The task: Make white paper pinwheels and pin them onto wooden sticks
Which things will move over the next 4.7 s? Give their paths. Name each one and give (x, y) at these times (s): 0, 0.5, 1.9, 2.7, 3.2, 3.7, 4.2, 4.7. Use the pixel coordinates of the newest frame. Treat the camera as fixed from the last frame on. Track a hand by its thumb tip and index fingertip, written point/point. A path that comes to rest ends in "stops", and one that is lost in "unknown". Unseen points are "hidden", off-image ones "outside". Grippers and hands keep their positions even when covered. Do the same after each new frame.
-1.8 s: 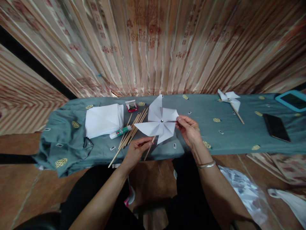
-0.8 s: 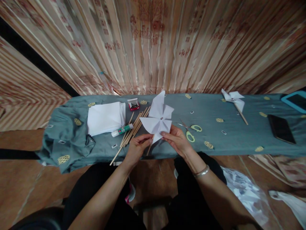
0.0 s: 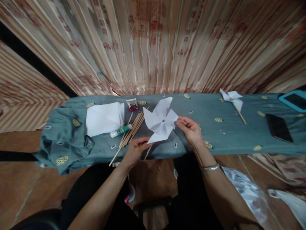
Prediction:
white paper pinwheel on a wooden stick: (163, 121) (161, 120) (157, 119) (162, 121) (160, 120) (158, 118) stops
right hand: (175, 122)/(176, 119) (171, 127)/(173, 125) (157, 136)/(157, 137) (175, 120)/(176, 116) (173, 123)/(175, 121) (170, 126)/(172, 124) (164, 130)/(166, 131) (159, 134)/(160, 135)

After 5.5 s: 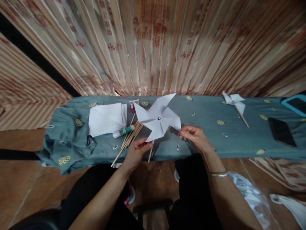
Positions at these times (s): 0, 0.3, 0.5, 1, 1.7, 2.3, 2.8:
white paper pinwheel on a wooden stick: (159, 119) (161, 121) (161, 122) (159, 120) (157, 119) (157, 121) (147, 112)
right hand: (178, 132)/(179, 135) (180, 126)/(181, 125) (179, 126)/(181, 126) (174, 131)/(175, 131) (163, 138)/(164, 139) (156, 140)/(157, 140) (153, 148)/(155, 148)

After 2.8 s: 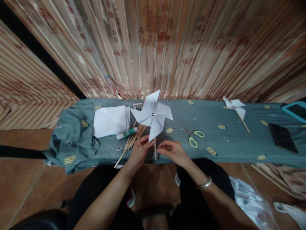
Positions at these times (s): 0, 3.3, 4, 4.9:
white paper pinwheel on a wooden stick: (153, 116) (230, 108) stops
left hand: (158, 142)/(156, 138) (139, 150)/(142, 158) (157, 171)/(157, 177) (156, 170)/(157, 175)
right hand: (156, 150)/(158, 150) (124, 164)/(123, 165) (114, 133)/(113, 133) (110, 130)/(116, 134)

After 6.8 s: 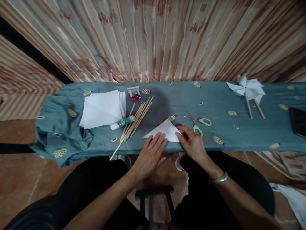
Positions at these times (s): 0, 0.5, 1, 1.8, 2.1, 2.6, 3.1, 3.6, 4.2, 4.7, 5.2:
square white paper sheet: (164, 131) (166, 131) (166, 130) (169, 135) (170, 135) (171, 138) (169, 137) (177, 143) (170, 140) (165, 136) (160, 133)
left hand: (164, 156)/(167, 141) (163, 156)/(165, 139) (163, 157)/(165, 139) (149, 156)/(151, 140) (152, 153)/(152, 136) (156, 143)/(154, 127) (167, 150)/(175, 146) (166, 152)/(172, 151) (156, 151)/(162, 148) (153, 139)/(154, 140) (164, 151)/(169, 139)
right hand: (178, 132)/(176, 127) (176, 133)/(177, 127) (176, 133)/(176, 125) (194, 140)/(192, 128) (180, 140)/(181, 133) (179, 139)/(179, 137) (177, 153)/(171, 149) (188, 144)/(180, 137) (183, 148)/(175, 144) (176, 134)/(177, 138) (174, 131)/(174, 133)

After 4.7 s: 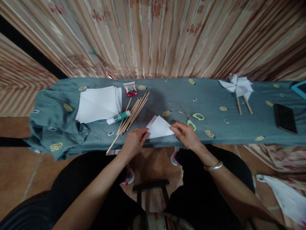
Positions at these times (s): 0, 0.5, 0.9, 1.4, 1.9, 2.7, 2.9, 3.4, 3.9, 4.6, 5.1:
square white paper sheet: (159, 128) (155, 127) (156, 126) (156, 126) (156, 126) (157, 127) (158, 129) (157, 128) (156, 129) (156, 127) (152, 127)
left hand: (148, 133)/(149, 134) (159, 144)/(164, 133) (159, 144)/(161, 131) (160, 145)/(161, 131) (159, 145)/(161, 131) (145, 149)/(149, 134) (138, 152)/(142, 137) (139, 152)/(142, 137) (142, 144)/(143, 129) (143, 131)/(143, 127) (145, 130)/(142, 128)
right hand: (171, 127)/(171, 132) (168, 125)/(169, 128) (168, 124)/(169, 127) (168, 124)/(169, 127) (164, 126)/(167, 118) (166, 131)/(171, 118) (178, 130)/(181, 118) (171, 128)/(170, 123) (165, 130)/(166, 121) (172, 129)/(169, 130) (171, 133)/(166, 134)

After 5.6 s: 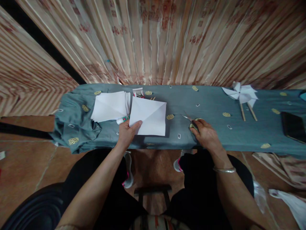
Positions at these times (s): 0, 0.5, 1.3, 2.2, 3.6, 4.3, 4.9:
square white paper sheet: (148, 116) (147, 112) (143, 106) (155, 113) (150, 108) stops
green-handled scissors: (193, 123) (189, 126) (176, 129) (174, 122) (168, 139) stops
left hand: (142, 122)/(140, 122) (138, 117)/(136, 118) (136, 113)/(134, 112) (146, 116)/(144, 114) (143, 116)/(140, 113) stops
right hand: (192, 127)/(192, 121) (192, 130)/(190, 124) (179, 135)/(177, 130) (167, 127)/(170, 122) (169, 144)/(161, 140) (167, 147)/(161, 141) (166, 148)/(162, 141)

